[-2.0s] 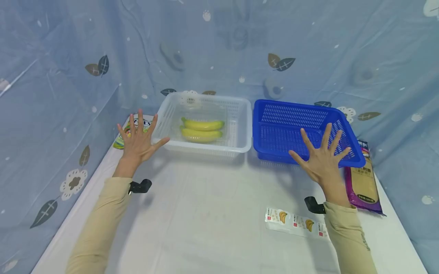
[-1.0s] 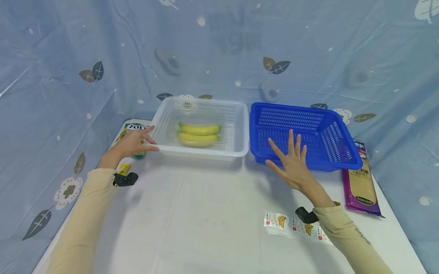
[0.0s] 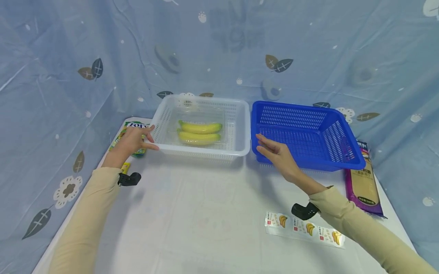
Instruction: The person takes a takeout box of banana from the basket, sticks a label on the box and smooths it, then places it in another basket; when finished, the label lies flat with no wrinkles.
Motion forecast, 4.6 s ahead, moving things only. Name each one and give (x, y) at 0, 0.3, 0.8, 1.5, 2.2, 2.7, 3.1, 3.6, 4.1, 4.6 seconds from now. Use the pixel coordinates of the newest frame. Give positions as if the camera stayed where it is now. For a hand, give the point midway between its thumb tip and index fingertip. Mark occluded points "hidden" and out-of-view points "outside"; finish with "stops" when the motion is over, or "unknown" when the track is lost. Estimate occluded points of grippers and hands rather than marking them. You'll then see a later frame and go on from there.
right hand: (259, 142) (253, 139) (240, 135) (231, 121) (224, 123) (220, 125) (216, 127) (215, 128) (215, 129) (220, 132)

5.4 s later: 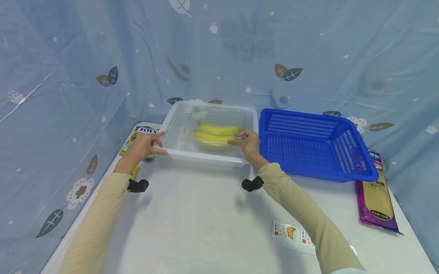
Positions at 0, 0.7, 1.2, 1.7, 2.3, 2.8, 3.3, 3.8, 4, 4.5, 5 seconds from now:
clear plastic box of bananas: (217, 133) (215, 135) (215, 134) (215, 134) (217, 133) (217, 135) (221, 138) (223, 149) (222, 153) (224, 167) (225, 180)
right hand: (232, 139) (231, 143) (233, 142) (234, 140) (235, 140) (237, 142) (244, 147) (247, 160) (249, 165) (253, 183) (257, 201)

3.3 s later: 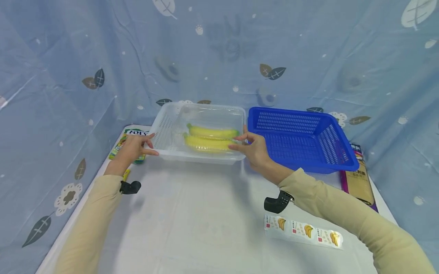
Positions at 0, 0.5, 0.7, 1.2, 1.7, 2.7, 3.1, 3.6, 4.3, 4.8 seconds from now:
clear plastic box of bananas: (211, 136) (212, 146) (212, 150) (214, 163) (215, 176) (210, 196) (209, 195) (204, 190) (199, 188) (198, 188)
right hand: (233, 144) (236, 156) (238, 161) (242, 177) (246, 194) (238, 216) (234, 216) (228, 211) (222, 206) (221, 202)

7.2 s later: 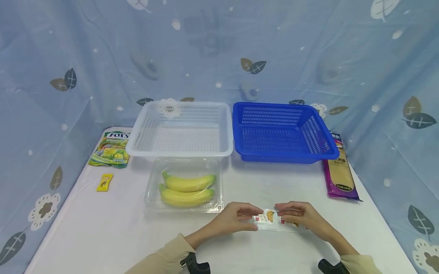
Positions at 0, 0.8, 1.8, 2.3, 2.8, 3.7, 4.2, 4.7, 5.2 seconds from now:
white banana sticker label: (265, 216) (266, 216) (267, 216) (274, 215) (269, 205) (256, 194) (251, 189) (244, 187) (235, 182)
left hand: (261, 222) (261, 218) (261, 219) (260, 221) (246, 217) (177, 191) (160, 198) stops
right hand: (282, 213) (276, 214) (278, 218) (282, 215) (279, 208) (265, 195) (260, 191) (253, 189) (244, 183)

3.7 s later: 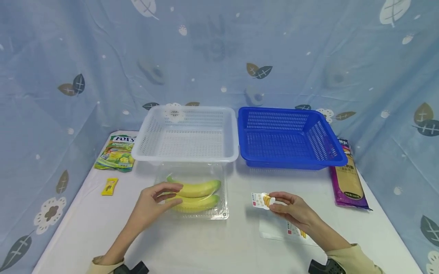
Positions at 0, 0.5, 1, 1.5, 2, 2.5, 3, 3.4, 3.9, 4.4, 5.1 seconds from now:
white banana sticker label: (263, 201) (259, 196) (251, 194) (243, 188) (229, 185) (221, 182) (208, 180) (199, 181) (196, 181) (193, 185) (193, 185)
left hand: (182, 196) (165, 203) stops
right hand: (271, 202) (266, 197) (258, 195) (250, 189) (238, 186) (230, 183) (217, 180) (207, 180) (200, 176) (194, 180) (192, 181)

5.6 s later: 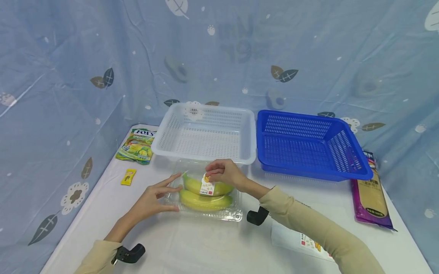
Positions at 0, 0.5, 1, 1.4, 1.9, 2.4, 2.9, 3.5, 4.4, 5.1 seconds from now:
clear plastic box of bananas: (205, 193) (205, 193) (205, 193) (205, 193) (205, 193) (205, 193) (205, 193) (205, 192) (216, 202) (230, 189)
white banana sticker label: (208, 184) (207, 185) (206, 184) (207, 183) (208, 184) (208, 184) (208, 184) (208, 183) (219, 192) (232, 178)
right hand: (208, 176) (205, 179) (201, 190) (207, 194) (256, 174) (296, 167) (347, 167) (364, 174) stops

